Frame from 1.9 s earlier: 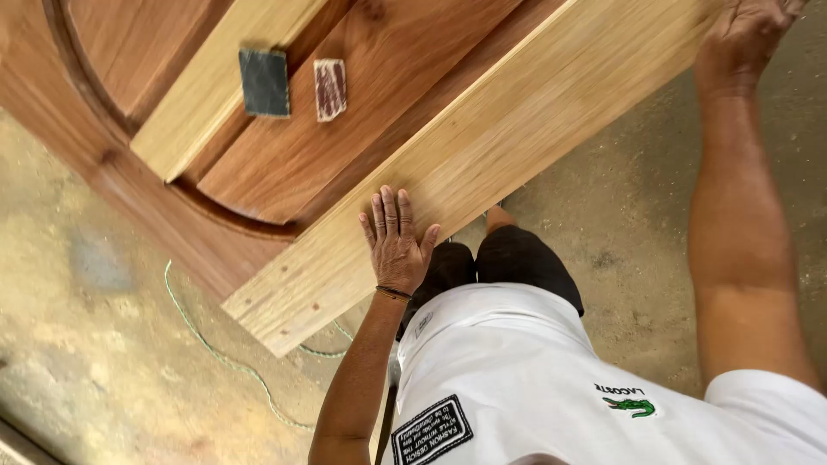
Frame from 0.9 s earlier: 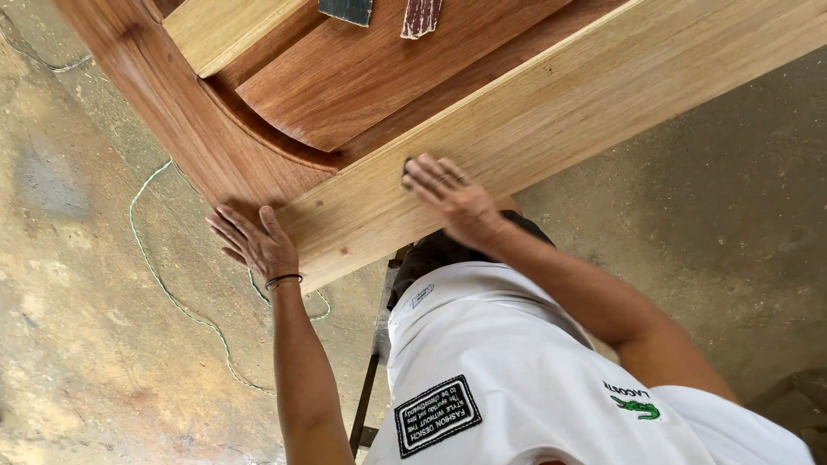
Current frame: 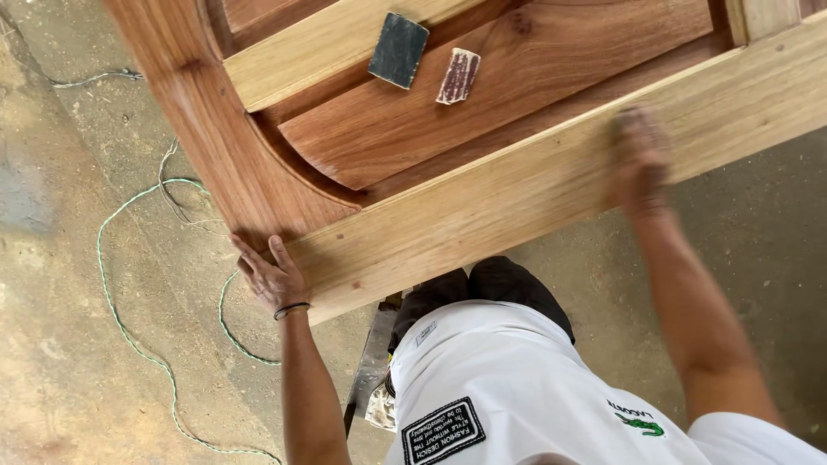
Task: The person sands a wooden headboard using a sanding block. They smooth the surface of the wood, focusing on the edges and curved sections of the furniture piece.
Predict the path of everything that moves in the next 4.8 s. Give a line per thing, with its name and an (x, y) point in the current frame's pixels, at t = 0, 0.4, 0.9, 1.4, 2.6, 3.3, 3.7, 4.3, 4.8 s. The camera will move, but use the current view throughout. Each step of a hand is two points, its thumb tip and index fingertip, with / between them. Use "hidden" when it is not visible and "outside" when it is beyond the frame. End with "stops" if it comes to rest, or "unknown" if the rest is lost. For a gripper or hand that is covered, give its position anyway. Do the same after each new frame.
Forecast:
folded dark sandpaper block: (629, 123) (403, 212) (576, 130) (538, 152) (623, 127) (709, 117) outside (538, 148) (481, 168)
left hand: (270, 239)/(228, 236) (270, 235)/(228, 234) (267, 236)/(224, 236) (264, 242)/(228, 237) (576, 169)/(555, 125) (628, 154)/(614, 106) (668, 146)/(659, 91) (461, 213)/(433, 172) (404, 227)/(375, 200)
right hand: (605, 153)/(601, 122) (425, 241)/(393, 219) (583, 151)/(584, 121) (542, 181)/(527, 158) (614, 153)/(614, 124) (700, 145)/(703, 116) outside (544, 175)/(529, 150) (485, 191)/(476, 170)

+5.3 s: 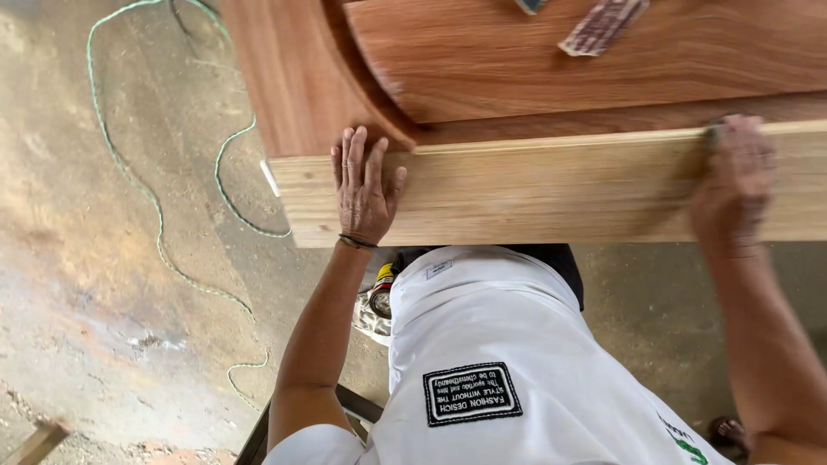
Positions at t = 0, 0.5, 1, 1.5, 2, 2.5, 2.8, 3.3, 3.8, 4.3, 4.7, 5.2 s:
folded dark sandpaper block: (721, 134) (514, 144) (308, 83) outside (195, 45) (289, 140) outside (303, 101) (764, 126) (749, 124) (742, 64) outside
dark gray sandpaper piece: (531, 5) (531, 5) (531, 5) (531, 5) (531, 5) (531, 5) (531, 5) (531, 5) (531, 5) outside outside hidden
worn maroon sandpaper piece: (603, 25) (603, 25) (603, 25) (603, 25) (603, 25) (603, 25) (603, 25) (603, 25) (603, 25) outside outside outside
left hand: (401, 170)/(385, 141) (309, 162)/(254, 125) (257, 154)/(236, 123) (234, 162)/(252, 136) (226, 152)/(260, 136) (243, 152)/(272, 143) (239, 149)/(266, 137) (261, 134)/(218, 106) (639, 56)/outside outside outside (407, 68)/(355, 55)
right hand: (722, 145)/(726, 122) (526, 168)/(506, 144) (315, 116)/(299, 88) (274, 6)/outside (220, 66)/(187, 40) (306, 161)/(289, 148) (299, 21)/outside (312, 132)/(296, 112) (726, 154)/(735, 122) (757, 157)/(748, 123) (725, 106)/(720, 69) outside

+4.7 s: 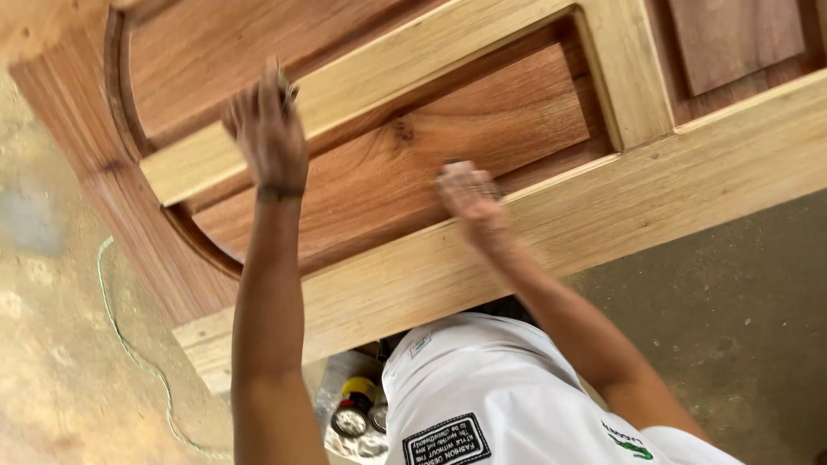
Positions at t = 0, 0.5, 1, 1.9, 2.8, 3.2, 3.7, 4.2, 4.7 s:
folded dark sandpaper block: (454, 172) (497, 115) (444, 98) (294, 162) (193, 215) (184, 220) (240, 189) (203, 208) (174, 218)
dark gray sandpaper piece: (284, 88) hidden hidden (283, 33) stops
worn maroon sandpaper piece: (292, 94) (317, 50) stops
left hand: (288, 89)/(270, 62) (226, 246)/(189, 249) (215, 259)/(167, 261) (203, 256)/(154, 265) (199, 254)/(152, 265) (197, 253)/(150, 264) (198, 254)/(150, 265) (198, 255)/(153, 265) (188, 257)/(150, 267)
right hand: (465, 198)/(437, 181) (509, 144)/(487, 123) (461, 115)/(439, 103) (312, 170)/(299, 170) (212, 211)/(203, 216) (196, 221)/(184, 218) (253, 188)/(242, 189) (215, 207)/(207, 208) (154, 225)/(179, 199)

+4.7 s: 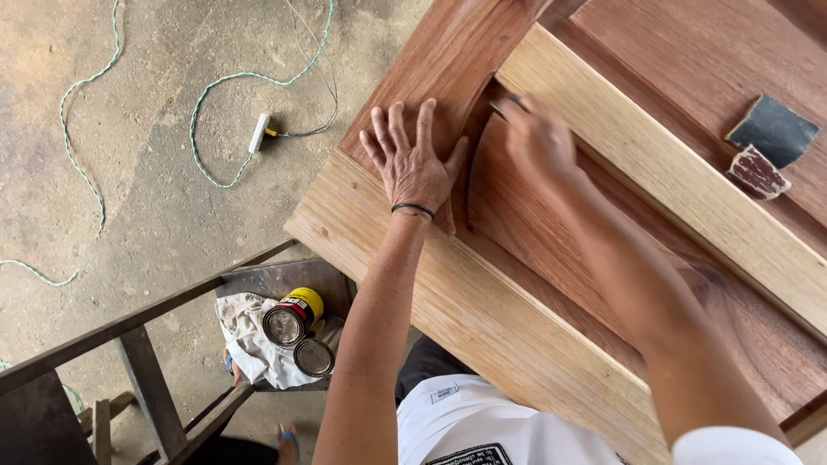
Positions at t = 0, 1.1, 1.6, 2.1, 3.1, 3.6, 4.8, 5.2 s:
folded dark sandpaper block: (505, 105) (661, 223) (727, 276) (659, 223) (675, 231) (662, 218) (599, 163) (823, 351)
left hand: (464, 141)/(429, 103) (470, 142)/(446, 100) (471, 137)/(451, 101) (611, 217)/(602, 180) (605, 223)/(594, 183) (457, 198)/(427, 167) (453, 194)/(429, 166) (614, 248)/(583, 220)
right hand: (506, 99)/(517, 91) (654, 243)/(646, 236) (748, 288)/(737, 287) (661, 241)/(656, 239) (673, 250)/(667, 236) (660, 222)/(655, 216) (606, 180)/(594, 169) outside/(813, 345)

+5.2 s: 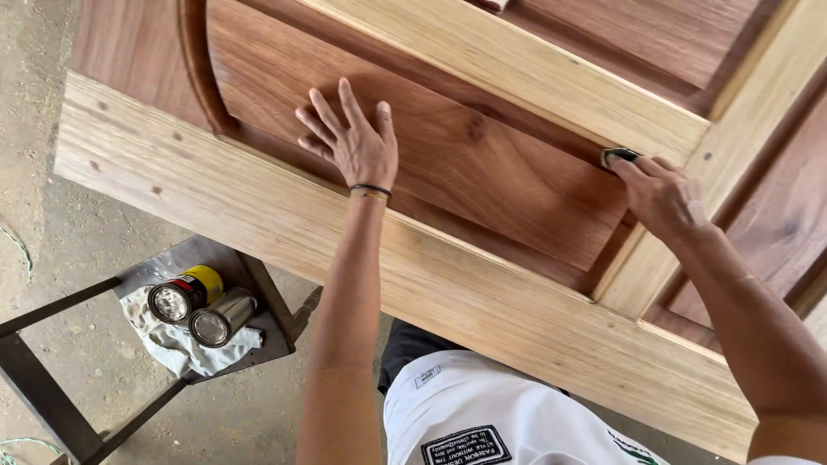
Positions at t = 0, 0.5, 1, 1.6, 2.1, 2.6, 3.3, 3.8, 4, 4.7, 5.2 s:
folded dark sandpaper block: (618, 158) (603, 152) (566, 132) (580, 136) (430, 64) (680, 147) (650, 166) (569, 128) (601, 129) (576, 134) (605, 140)
left hand: (377, 102)/(338, 80) (394, 100)/(354, 82) (392, 104)/(349, 85) (394, 107)/(355, 87) (392, 104)/(354, 83) stops
right hand: (628, 168)/(607, 155) (614, 169)/(588, 153) (584, 159)/(562, 152) (588, 148)/(573, 143) (437, 78)/(438, 84) (683, 166)/(671, 157) (655, 163)/(635, 161) (589, 136)/(564, 129) (608, 135)/(597, 126) (582, 144)/(566, 129) (614, 143)/(616, 128)

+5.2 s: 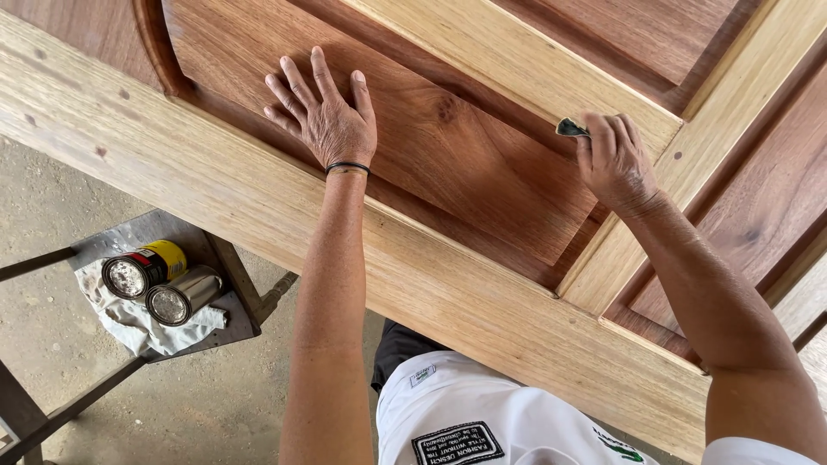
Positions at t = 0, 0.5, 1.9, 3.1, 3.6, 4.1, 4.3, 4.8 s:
folded dark sandpaper block: (572, 128) (548, 122) outside (649, 176) (659, 170) (625, 219) (614, 227) (639, 165)
left hand: (354, 74)/(315, 51) (354, 71)/(315, 49) (361, 94)/(313, 54) (373, 84)/(320, 50) stops
right hand: (581, 132)/(584, 116) (565, 123)/(562, 124) outside (646, 169)/(642, 155) (648, 179)/(662, 196) (618, 216)/(621, 232) (609, 228)/(614, 235) (638, 168)/(660, 178)

